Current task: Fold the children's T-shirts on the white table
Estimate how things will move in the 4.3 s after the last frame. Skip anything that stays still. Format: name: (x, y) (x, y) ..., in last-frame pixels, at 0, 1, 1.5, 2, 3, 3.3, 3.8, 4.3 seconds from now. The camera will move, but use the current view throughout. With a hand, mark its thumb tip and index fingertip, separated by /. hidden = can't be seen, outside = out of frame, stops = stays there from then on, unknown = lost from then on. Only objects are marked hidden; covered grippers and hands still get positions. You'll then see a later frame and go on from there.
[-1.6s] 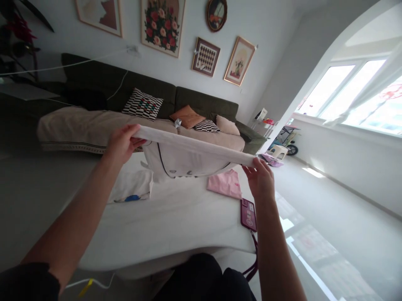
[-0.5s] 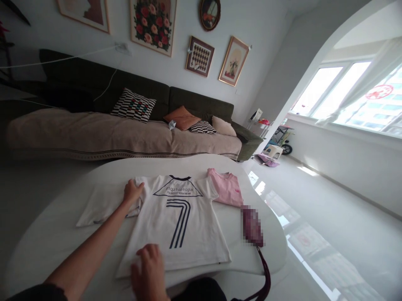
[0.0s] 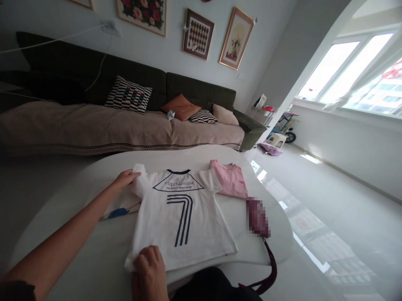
white number 7 jersey with navy trim: (180, 217) (189, 217) (188, 218) (189, 218) (186, 223) (182, 223) (178, 227) (175, 225)
left hand: (140, 176)/(137, 175) (171, 168)/(169, 166) (167, 189)/(167, 181) (173, 193)/(167, 180) (178, 193)/(178, 184) unknown
right hand: (142, 278)/(133, 269) (167, 257)/(171, 245) (177, 263)/(170, 258) (143, 267)/(156, 234) (216, 184)/(216, 187) (200, 181)/(199, 177) (197, 220)/(200, 211) (194, 261)/(184, 255)

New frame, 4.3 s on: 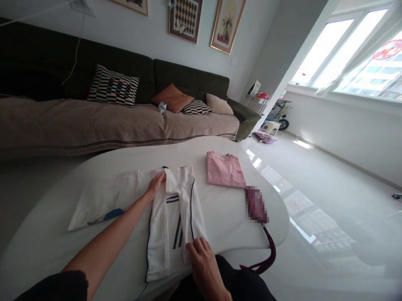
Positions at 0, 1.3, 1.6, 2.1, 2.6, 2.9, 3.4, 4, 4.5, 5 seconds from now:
white number 7 jersey with navy trim: (175, 221) (176, 221) (176, 221) (176, 222) (178, 245) (180, 221) (179, 221) (192, 186) (188, 212) (181, 224)

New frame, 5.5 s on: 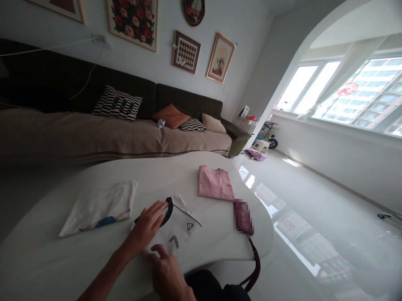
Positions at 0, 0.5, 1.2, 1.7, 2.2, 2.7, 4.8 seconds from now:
white number 7 jersey with navy trim: (173, 228) (168, 227) (170, 255) (207, 220) (216, 184) stops
white T-shirt with cartoon print: (100, 207) (100, 207) (100, 207) (100, 207) (100, 207) hidden (228, 294)
left hand: (166, 217)/(170, 206) (151, 236)/(155, 229) (158, 238)/(157, 243) (188, 210)/(189, 208) (171, 194)/(171, 191) unknown
right hand: (157, 264)/(145, 254) (191, 233)/(190, 222) (199, 253)/(199, 253) (229, 214)/(231, 212) (212, 204)/(214, 200) (192, 262)/(188, 250) (240, 234)/(234, 241)

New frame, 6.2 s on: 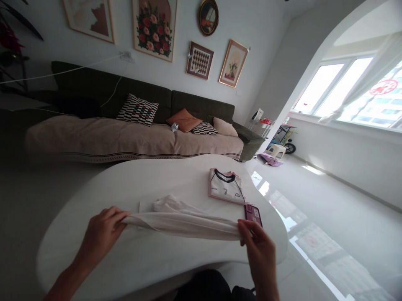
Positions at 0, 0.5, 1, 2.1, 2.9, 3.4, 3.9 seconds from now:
white T-shirt with cartoon print: (182, 221) (178, 235) (176, 177) (170, 223) (163, 220) (163, 217) (167, 216)
left hand: (127, 221)/(130, 218) (131, 160)/(128, 159) (129, 180)/(129, 173) (156, 202)/(156, 196) (152, 184)/(153, 178) (160, 191)/(157, 182) (160, 191)/(157, 182)
right hand: (239, 226)/(237, 223) (247, 166)/(243, 167) (227, 193)/(226, 192) (187, 240)/(184, 233) (185, 226)/(187, 214) (190, 217)/(189, 211) (204, 186)/(201, 184)

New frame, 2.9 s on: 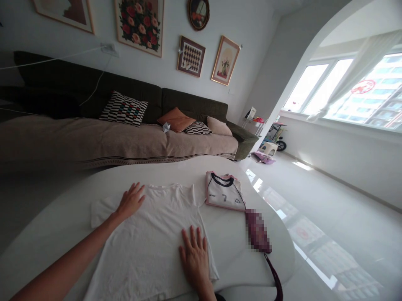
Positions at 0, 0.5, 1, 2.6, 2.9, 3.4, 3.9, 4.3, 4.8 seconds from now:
white T-shirt with cartoon print: (154, 241) (155, 236) (160, 233) (157, 240) (158, 241) (171, 240) (170, 240) (171, 238) (167, 239)
left hand: (141, 195)/(141, 187) (150, 202)/(147, 192) (150, 202)/(147, 192) unknown
right hand: (181, 247)/(183, 231) (187, 233)/(185, 225) (202, 193)/(198, 190) outside/(88, 297) outside outside/(133, 289) outside/(141, 275) (201, 198)/(200, 201) (206, 200)/(209, 202)

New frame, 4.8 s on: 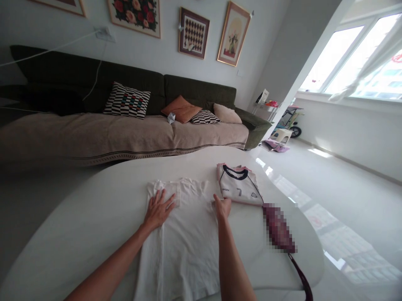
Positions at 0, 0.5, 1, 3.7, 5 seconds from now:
white T-shirt with cartoon print: (180, 238) (170, 243) (171, 247) (177, 232) (169, 239)
left hand: (174, 206)/(174, 195) (168, 210)/(170, 200) (170, 191)/(168, 195) (163, 197)/(160, 191) (161, 229)/(159, 221)
right hand: (219, 196)/(222, 198) (166, 212)/(167, 199) (198, 279)/(192, 277) (196, 202)/(199, 199) outside

